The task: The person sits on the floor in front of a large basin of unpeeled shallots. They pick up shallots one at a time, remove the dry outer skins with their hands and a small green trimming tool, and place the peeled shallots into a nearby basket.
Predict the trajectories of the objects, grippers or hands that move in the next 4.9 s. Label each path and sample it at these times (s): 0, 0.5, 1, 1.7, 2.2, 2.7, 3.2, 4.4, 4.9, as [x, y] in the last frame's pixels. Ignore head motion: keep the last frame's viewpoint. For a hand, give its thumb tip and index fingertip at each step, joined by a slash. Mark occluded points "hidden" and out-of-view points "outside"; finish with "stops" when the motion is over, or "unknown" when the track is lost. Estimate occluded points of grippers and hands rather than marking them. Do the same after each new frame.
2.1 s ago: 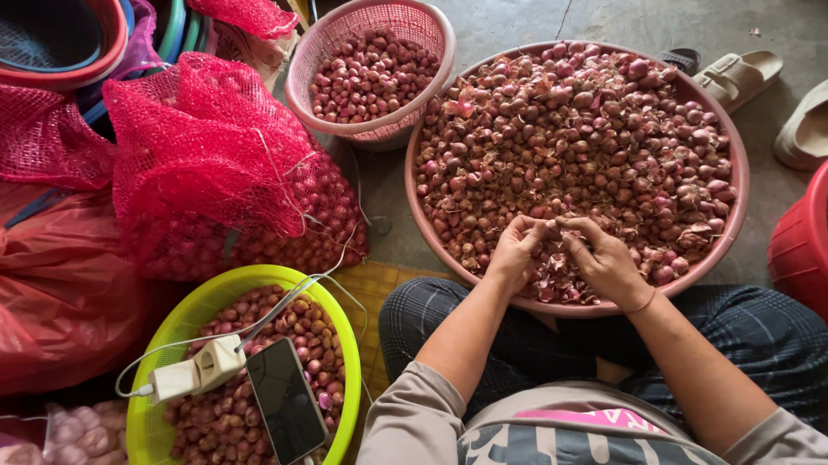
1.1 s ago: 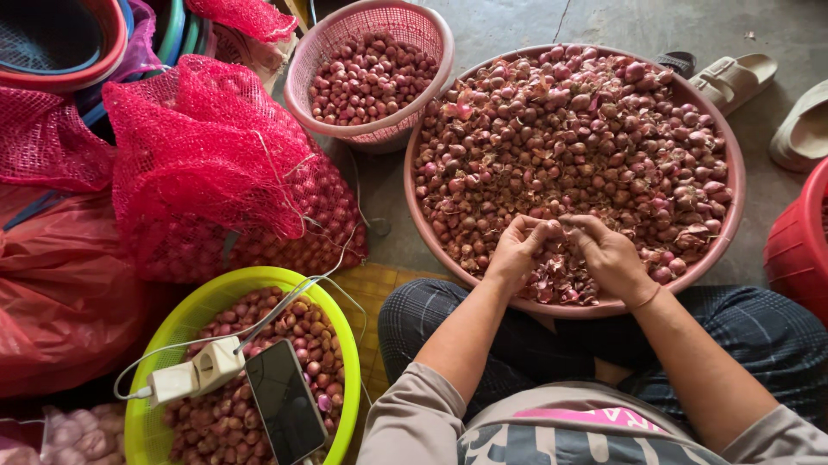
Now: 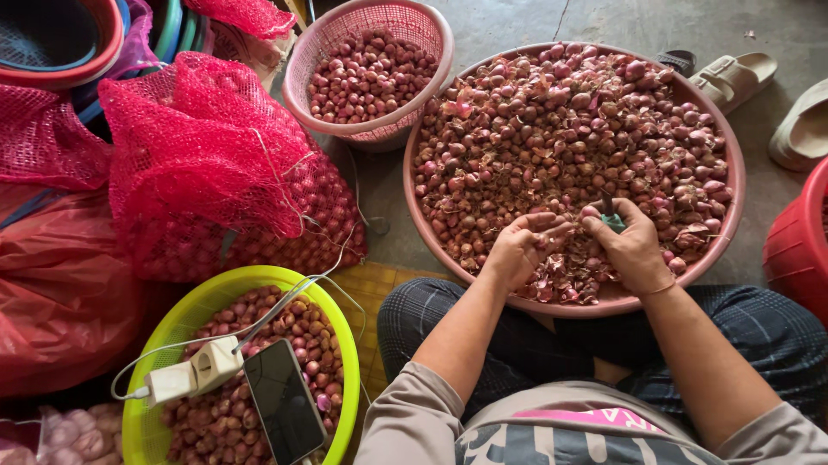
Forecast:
small green trimming tool: [612, 218] [564, 245] [601, 225] [605, 240] [607, 234] [620, 230] [571, 250] hidden hidden
small purple shallot: [543, 240] [546, 238] [544, 241] [578, 235] [565, 235] hidden hidden hidden hidden
small purple shallot: hidden hidden hidden hidden hidden hidden [511, 253] [553, 237] [548, 238]
left hand: [543, 232]/[552, 213] [538, 218]/[543, 205] [533, 209]/[554, 220] [571, 243]/[574, 235] [561, 237]/[564, 223] [491, 162]/[484, 152] [514, 249]/[506, 241] [547, 240]/[547, 230] [549, 240]/[546, 229]
right hand: [584, 221]/[585, 213] [546, 247]/[551, 224] [576, 237]/[577, 213] [580, 248]/[583, 235] [586, 241]/[587, 215] [597, 233]/[596, 222] [551, 259]/[550, 236] [584, 230]/[573, 222] [571, 244]/[558, 233]

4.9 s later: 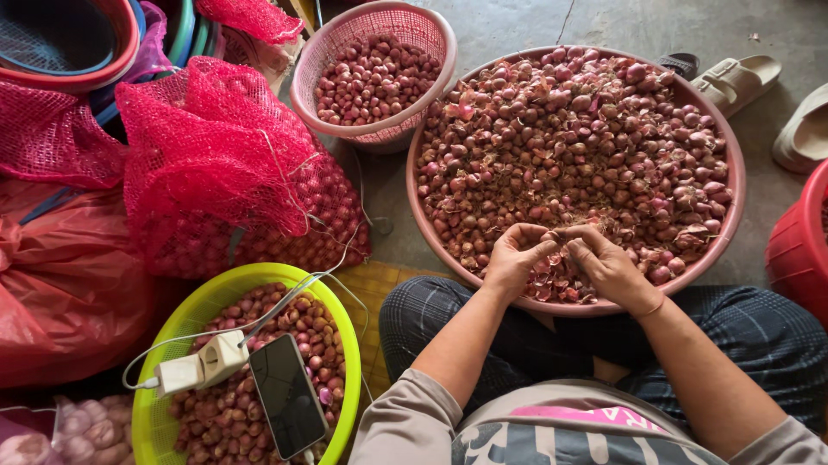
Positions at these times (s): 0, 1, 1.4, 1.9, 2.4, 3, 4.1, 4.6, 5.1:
small green trimming tool: hidden [577, 254] [610, 180] [576, 227] [558, 231] hidden [575, 264] [576, 263] [579, 257]
left hand: [551, 241]/[548, 230] [552, 242]/[548, 237] [531, 230]/[530, 229] [552, 228]/[554, 224] [543, 229]/[544, 229] [552, 238]/[552, 234] [551, 238]/[549, 226] [547, 236]/[548, 225] [543, 234]/[547, 226]
right hand: [573, 244]/[559, 234] [566, 251]/[564, 235] [595, 183]/[602, 170] [559, 233]/[561, 219] [564, 237]/[556, 219] [567, 239]/[559, 237] [573, 244]/[562, 228] [573, 243]/[560, 231] [578, 238]/[564, 223]

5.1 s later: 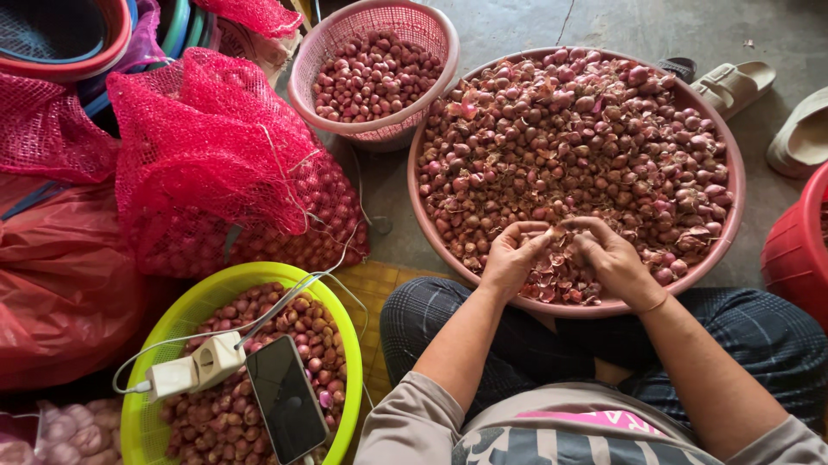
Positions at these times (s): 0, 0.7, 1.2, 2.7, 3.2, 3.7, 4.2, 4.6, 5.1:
small green trimming tool: [578, 258] [580, 263] [584, 262] [595, 186] [589, 216] [593, 224] [593, 224] [561, 227] [575, 199]
small purple shallot: hidden hidden hidden hidden [565, 224] [562, 230] [561, 232] [551, 224] [545, 221]
left hand: [542, 236]/[545, 228] [542, 233]/[541, 227] [545, 235]/[544, 225] [518, 216]/[530, 235] [561, 226]/[562, 218] [558, 233]/[560, 229] [559, 237]/[557, 227] [544, 226]/[546, 222] [541, 223]/[543, 220]
right hand: [577, 239]/[564, 224] [573, 247]/[559, 228] [577, 245]/[560, 226] [593, 195]/[594, 180] [568, 220]/[567, 218] [564, 227]/[562, 224] [567, 230]/[563, 224] [568, 233]/[560, 215] [583, 222]/[578, 216]

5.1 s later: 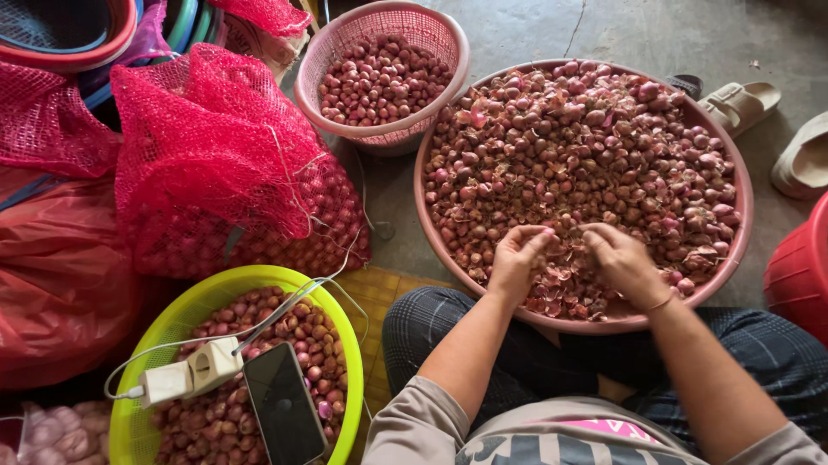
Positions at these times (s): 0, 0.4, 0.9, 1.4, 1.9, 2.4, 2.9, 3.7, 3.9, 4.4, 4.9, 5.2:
small green trimming tool: [579, 212] [589, 192] [593, 229] [572, 246] [576, 247] [583, 251] [590, 255] [608, 238] [581, 234] [591, 236] [593, 242] [593, 245]
small purple shallot: hidden hidden [568, 233] [551, 236] [553, 235] [555, 239] hidden hidden hidden hidden hidden hidden
small purple shallot: hidden hidden hidden hidden hidden hidden hidden [539, 204] [551, 219] [566, 231] stops
left hand: [544, 235]/[546, 231] [531, 230]/[533, 241] [556, 234]/[563, 229] [554, 239]/[546, 230] [553, 239]/[549, 228] [561, 246]/[555, 237] [435, 110]/[425, 118] [542, 204]/[545, 198] [544, 213]/[543, 213] [557, 237]/[555, 221] [552, 232]/[549, 228] [552, 233]/[550, 231]
right hand: [586, 235]/[581, 229] [573, 199]/[593, 176] [573, 234]/[573, 216] [566, 249]/[564, 223] [566, 247]/[563, 228] [568, 244]/[566, 241] [587, 234]/[577, 230] [584, 236]/[584, 224] [557, 237]/[564, 214] [572, 234]/[569, 222] [577, 239]/[568, 221] [570, 245]/[564, 234]

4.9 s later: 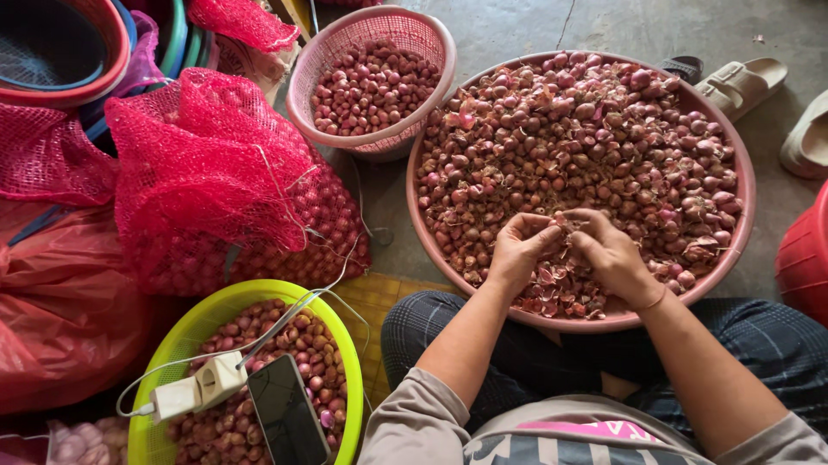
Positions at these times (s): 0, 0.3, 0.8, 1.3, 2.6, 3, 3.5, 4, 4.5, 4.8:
small green trimming tool: [595, 235] [596, 238] [598, 243] [568, 183] [595, 213] [595, 221] [582, 246] [575, 247] [578, 243] [580, 240]
small purple shallot: hidden hidden hidden hidden [568, 218] [563, 222] [553, 215] stops
left hand: [553, 227]/[550, 223] [553, 229]/[551, 226] [554, 231]/[557, 222] [529, 214]/[536, 218] [561, 225]/[564, 218] [557, 223]/[559, 221] [546, 219]/[545, 208] stops
right hand: [578, 233]/[569, 215] [572, 239]/[565, 229] [592, 226]/[585, 224] [563, 187]/[568, 173] [570, 218]/[573, 214] [570, 227]/[571, 191] [575, 221]/[564, 206] [573, 225]/[561, 213] stops

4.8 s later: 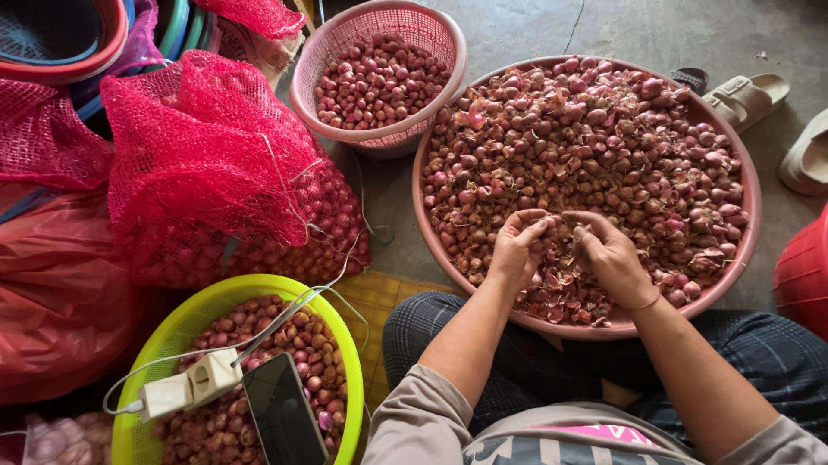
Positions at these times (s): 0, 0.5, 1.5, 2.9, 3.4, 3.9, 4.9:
small green trimming tool: [581, 247] [562, 230] [603, 248] [582, 248] [615, 232] [616, 261] [587, 264]
small purple shallot: hidden hidden hidden [556, 242] [570, 249] stops
left hand: [542, 222]/[542, 214] [544, 222]/[541, 218] [466, 76]/[416, 47] [551, 241]/[553, 242] [560, 245]/[561, 239] [566, 253]/[569, 243] [564, 253]/[563, 253]
right hand: [577, 234]/[566, 217] [570, 239]/[564, 216] [602, 223]/[591, 214] [559, 252]/[563, 237] [587, 234]/[591, 227] [589, 266]/[591, 251] [578, 263]/[580, 249]

